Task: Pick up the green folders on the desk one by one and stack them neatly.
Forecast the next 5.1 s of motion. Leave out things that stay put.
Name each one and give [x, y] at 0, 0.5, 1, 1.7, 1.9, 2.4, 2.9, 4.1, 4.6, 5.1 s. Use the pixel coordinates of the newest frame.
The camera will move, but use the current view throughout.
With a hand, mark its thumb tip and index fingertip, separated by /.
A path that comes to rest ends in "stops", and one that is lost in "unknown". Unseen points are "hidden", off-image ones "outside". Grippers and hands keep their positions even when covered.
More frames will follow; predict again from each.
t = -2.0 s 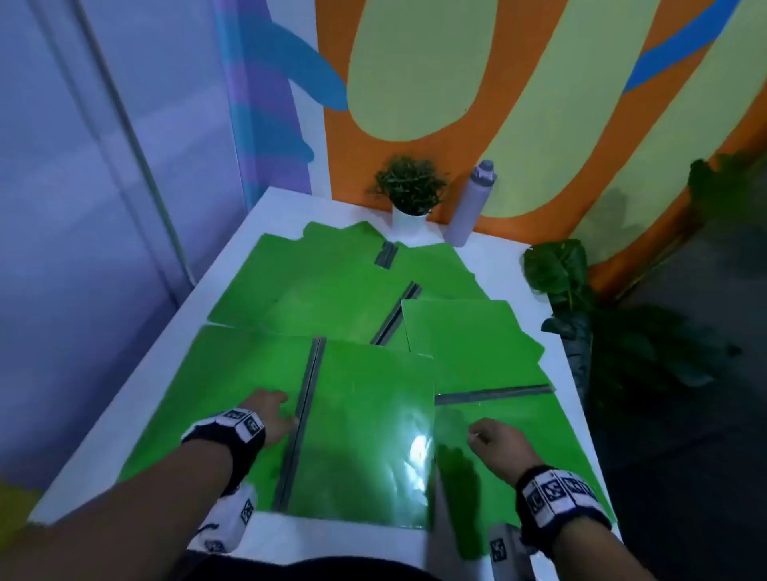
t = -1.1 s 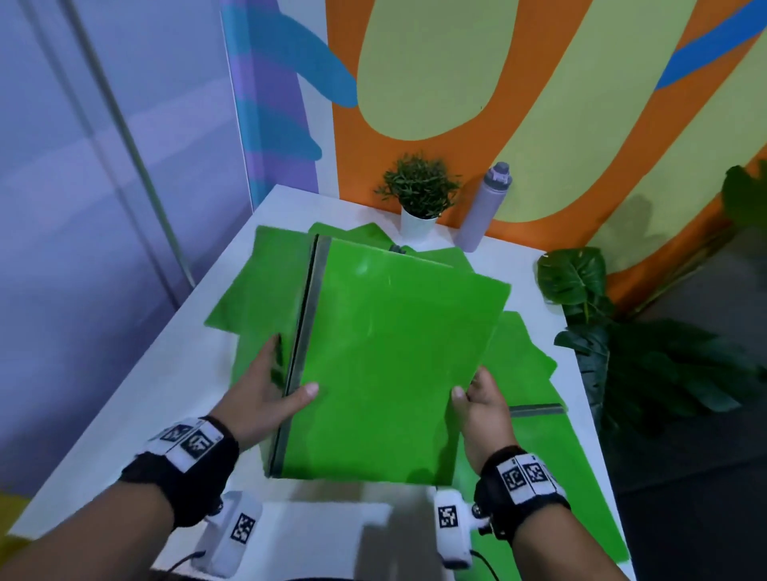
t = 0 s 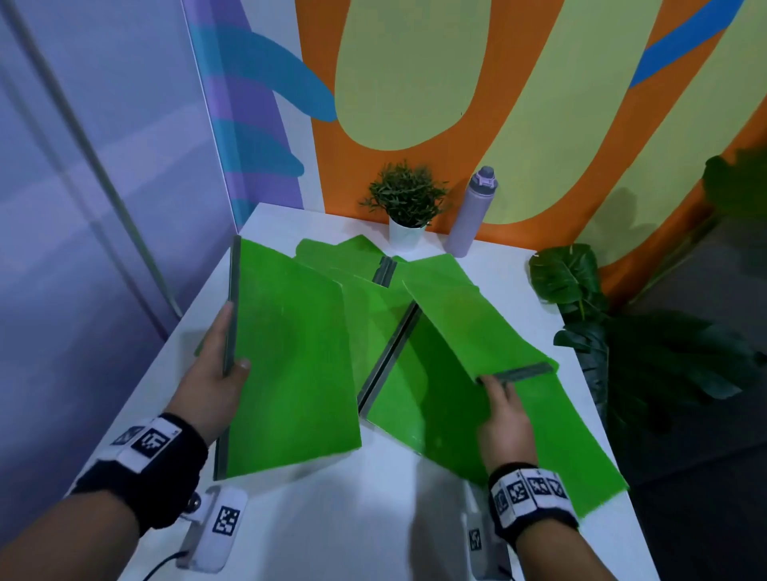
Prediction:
green folder with grey spine: [288, 359] [254, 340] hidden hidden hidden hidden hidden hidden hidden hidden
green folder with grey spine: [477, 326] [416, 325] [307, 391] [433, 393] [458, 398] [417, 433] [433, 369] [283, 326] [281, 351] [338, 424]
green folder with grey spine: [561, 441] [481, 392] hidden hidden hidden hidden hidden hidden hidden hidden
green folder with grey spine: [374, 323] [374, 323] [374, 323] [374, 323] [338, 340] [265, 404] [260, 367] hidden hidden hidden
left hand: [248, 359]/[238, 302] [219, 347]/[229, 313] [307, 396]/[280, 344] [370, 382]/[363, 361] [349, 426]/[354, 392] [337, 481]/[321, 471] [333, 414]/[283, 364] [235, 353]/[228, 326] [231, 370]/[222, 344] [296, 422]/[292, 391]
right hand: [503, 430]/[480, 376] [516, 367]/[521, 307] [342, 463]/[318, 458] [494, 406]/[512, 396] [520, 412]/[538, 405] [479, 455]/[486, 452] [495, 403]/[510, 378] [391, 376]/[414, 343] [397, 450]/[405, 405] [424, 425]/[440, 419]

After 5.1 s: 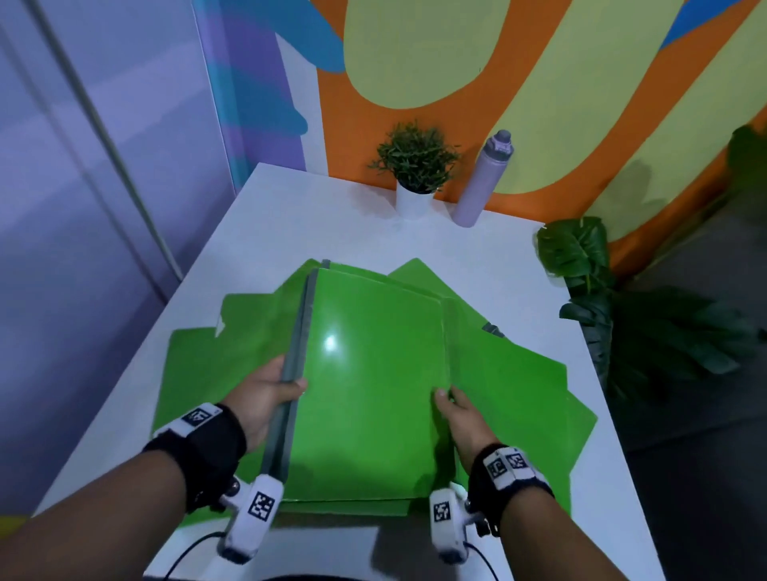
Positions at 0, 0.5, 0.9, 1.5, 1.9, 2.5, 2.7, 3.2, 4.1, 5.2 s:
green folder with grey spine: [369, 386] [442, 395] [416, 411] [422, 402] [466, 325] [447, 375] [448, 404] [449, 377] [436, 389] [263, 341]
green folder with grey spine: [222, 371] [249, 384] [191, 394] [188, 395] [317, 250] hidden hidden hidden hidden hidden
green folder with grey spine: hidden hidden hidden hidden [351, 476] [351, 476] [351, 476] [331, 477] [315, 463] [388, 402]
green folder with grey spine: hidden hidden hidden hidden [224, 385] [224, 385] [224, 385] [247, 365] [235, 370] [270, 482]
left hand: [309, 386]/[303, 355] [308, 427]/[288, 395] [288, 428]/[259, 412] [278, 435]/[263, 430] [254, 302]/[256, 311] [309, 395]/[309, 384] [309, 405]/[288, 394] [209, 383]/[196, 361] [297, 430]/[279, 428] [217, 364]/[194, 335]
right hand: [435, 392]/[449, 387] [515, 399]/[527, 392] [477, 410]/[497, 406] [489, 404]/[510, 399] [520, 375]/[519, 375] [509, 399]/[530, 384] [512, 424]/[530, 420] [508, 404]/[528, 399] [498, 408]/[518, 398] [436, 412]/[454, 398]

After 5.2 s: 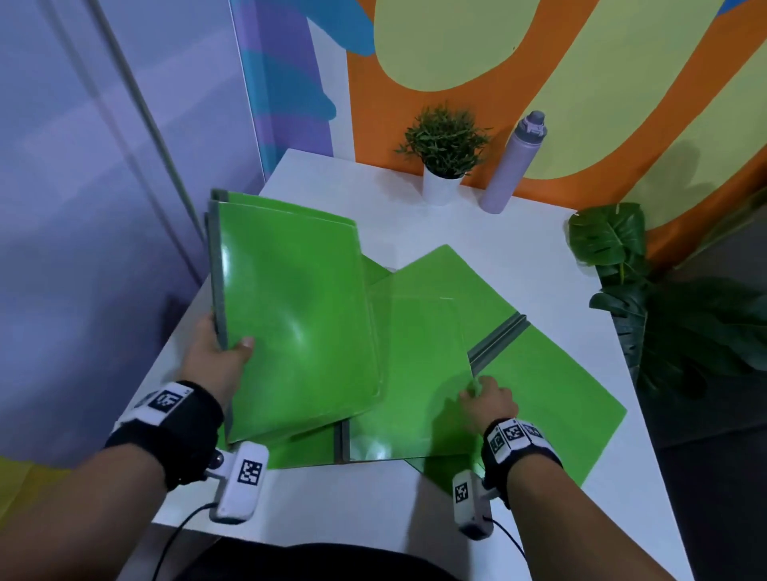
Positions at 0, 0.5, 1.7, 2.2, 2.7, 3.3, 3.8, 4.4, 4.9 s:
green folder with grey spine: [294, 317] [234, 252] hidden hidden hidden hidden hidden hidden hidden
green folder with grey spine: [413, 377] [450, 275] [463, 339] [487, 363] [506, 358] [489, 383] [467, 360] [481, 329] [452, 352]
green folder with grey spine: [300, 449] [347, 291] hidden hidden hidden hidden hidden hidden hidden
green folder with grey spine: [449, 287] [449, 287] [449, 287] [449, 287] [372, 331] [353, 366] [289, 342] [354, 257] [338, 298]
green folder with grey spine: hidden hidden [310, 311] [278, 348] [269, 368] [282, 463] stops
green folder with grey spine: hidden [419, 431] [419, 431] [391, 468] [406, 483] [416, 518] stops
left hand: [251, 337]/[230, 309] [199, 285]/[165, 256] [368, 330]/[363, 320] [322, 410]/[314, 401] [345, 381]/[302, 336] [300, 391]/[286, 374] [313, 375]/[294, 377] [322, 292]/[321, 297] [332, 337]/[348, 318]
right hand: [459, 394]/[478, 382] [515, 316]/[528, 291] [517, 357]/[526, 344] [550, 380]/[565, 367] [566, 377]/[569, 361] [549, 393]/[555, 378] [533, 382]/[537, 367] [535, 376]/[540, 363] [488, 375]/[491, 356]

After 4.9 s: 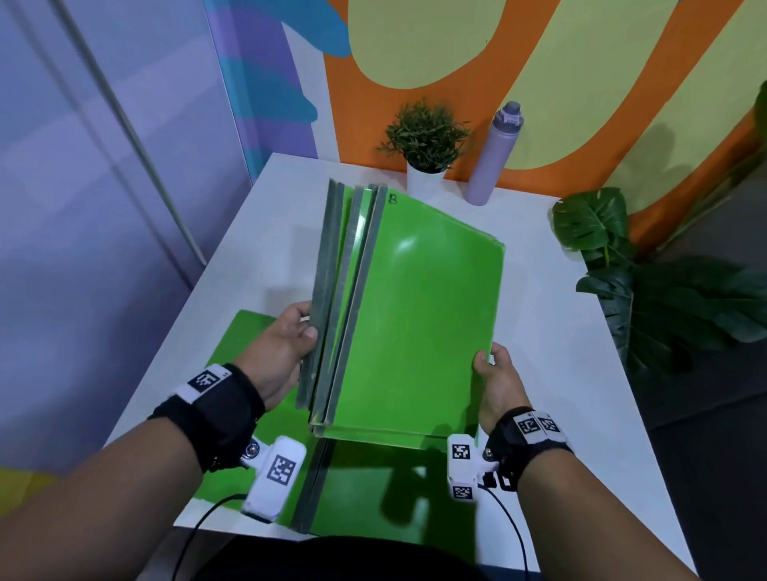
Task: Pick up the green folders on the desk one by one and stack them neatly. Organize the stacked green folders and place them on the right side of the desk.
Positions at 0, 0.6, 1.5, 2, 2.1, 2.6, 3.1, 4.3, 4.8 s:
green folder with grey spine: [413, 321] [320, 295] [268, 231] hidden hidden hidden hidden hidden hidden
green folder with grey spine: [389, 494] [400, 453] [446, 168] [400, 250] [408, 240] [413, 276] [409, 288] [432, 194] [438, 250]
left hand: [318, 329]/[333, 310] [274, 305]/[263, 292] [224, 254]/[209, 238] [319, 308]/[325, 285] [332, 297]/[342, 282] [342, 320]/[330, 263] [352, 300]/[335, 266] [337, 229]/[321, 235] [354, 276]/[355, 290]
right hand: [475, 360]/[478, 342] [473, 431]/[482, 432] [519, 233]/[516, 221] [481, 293]/[484, 284] [489, 294]/[500, 275] [478, 315]/[492, 278] [478, 314]/[490, 271] [496, 304]/[511, 292] [464, 319]/[457, 308]

